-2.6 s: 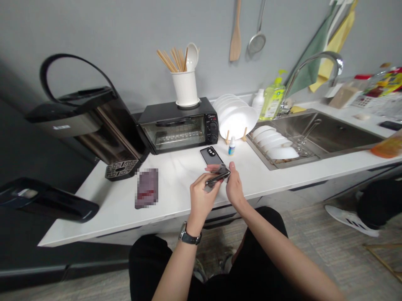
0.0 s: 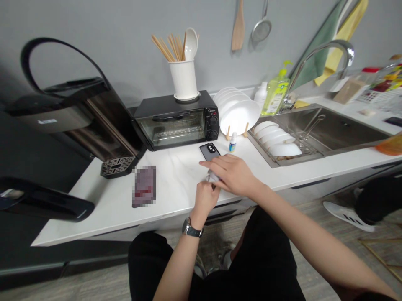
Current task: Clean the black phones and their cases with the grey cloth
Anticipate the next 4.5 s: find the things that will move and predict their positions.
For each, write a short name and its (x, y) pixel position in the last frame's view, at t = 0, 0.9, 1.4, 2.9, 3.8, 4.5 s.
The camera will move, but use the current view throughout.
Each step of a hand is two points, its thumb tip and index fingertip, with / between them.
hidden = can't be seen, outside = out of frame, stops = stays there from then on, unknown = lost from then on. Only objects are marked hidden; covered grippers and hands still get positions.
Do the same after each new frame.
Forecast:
grey cloth: (213, 176) (216, 172) (220, 169) (213, 169) hidden (224, 176)
left hand: (217, 184)/(218, 190) (216, 183)/(217, 187) (216, 183)/(217, 189) (216, 182)/(216, 188) (212, 187)/(216, 186) (214, 184)/(216, 169)
right hand: (206, 179)/(202, 167) (206, 176)/(220, 172) (206, 174)/(218, 164) (204, 167)/(216, 170) (201, 177)/(198, 176) (225, 175)/(217, 168)

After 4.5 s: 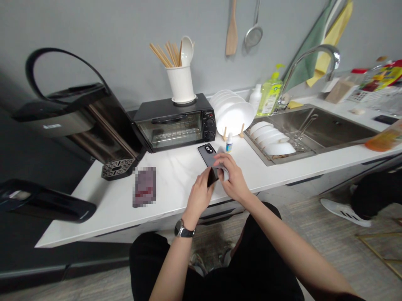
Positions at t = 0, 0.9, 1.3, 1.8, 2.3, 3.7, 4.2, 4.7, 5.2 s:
black phone: (213, 176) (220, 182) (219, 181) (221, 180) (217, 181) (220, 180) (222, 179) (217, 180) (222, 179)
grey cloth: (221, 173) (215, 177) (220, 181) (206, 178) (234, 169) (215, 187) (211, 176) (230, 180) (208, 180)
left hand: (213, 182)/(214, 168) (209, 193)/(206, 169) (212, 196)/(203, 167) (203, 191)/(198, 166) (212, 196)/(201, 166) (208, 195)/(199, 166) (207, 193)/(201, 167) (212, 195)/(202, 166) (203, 192)/(202, 168)
right hand: (222, 172)/(215, 166) (204, 199)/(206, 181) (222, 202)/(216, 186) (194, 203)/(199, 185) (227, 183)/(228, 171) (217, 203)/(211, 190) (202, 191)/(206, 177) (233, 188)/(227, 179) (195, 208)/(197, 190)

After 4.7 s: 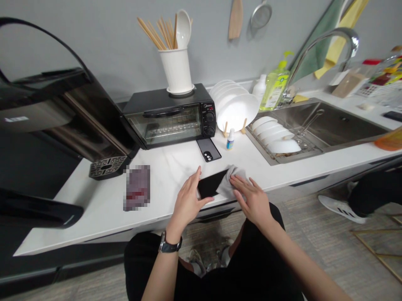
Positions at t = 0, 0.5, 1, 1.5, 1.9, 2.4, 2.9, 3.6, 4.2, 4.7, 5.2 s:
grey cloth: (231, 181) (207, 182) (231, 173) (210, 184) (230, 174) (212, 186) (219, 173) (231, 169) (227, 184) (211, 183) (209, 184)
left hand: (211, 198)/(200, 167) (201, 195)/(201, 168) (211, 197)/(202, 168) (204, 196)/(201, 168) (212, 197)/(204, 167) (206, 195)/(203, 169) (210, 196)/(204, 169) (212, 197)/(204, 168) (210, 198)/(204, 169) (207, 195)/(204, 169) (204, 194)/(203, 169)
right hand: (234, 191)/(228, 181) (193, 213)/(194, 192) (230, 182)/(231, 171) (202, 214)/(201, 194) (228, 184)/(228, 172) (206, 212)/(203, 193) (212, 187)/(216, 171) (228, 182)/(230, 170) (230, 201)/(224, 189) (197, 221)/(199, 191) (194, 224)/(196, 196)

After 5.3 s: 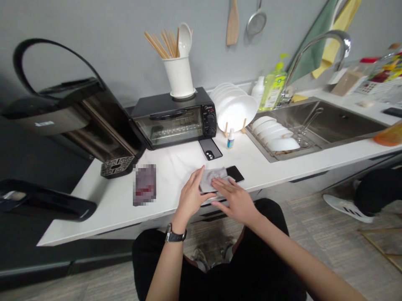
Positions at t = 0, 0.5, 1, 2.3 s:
black phone: (225, 177) (224, 178) (220, 181) (208, 177)
grey cloth: (214, 180) (214, 179) (237, 170) (257, 166)
left hand: (211, 191)/(205, 166) (211, 191)/(205, 166) (214, 193)/(207, 167) (203, 189)/(203, 176)
right hand: (214, 204)/(212, 185) (210, 206)/(209, 182) (235, 188)/(236, 170) (226, 167)/(218, 158)

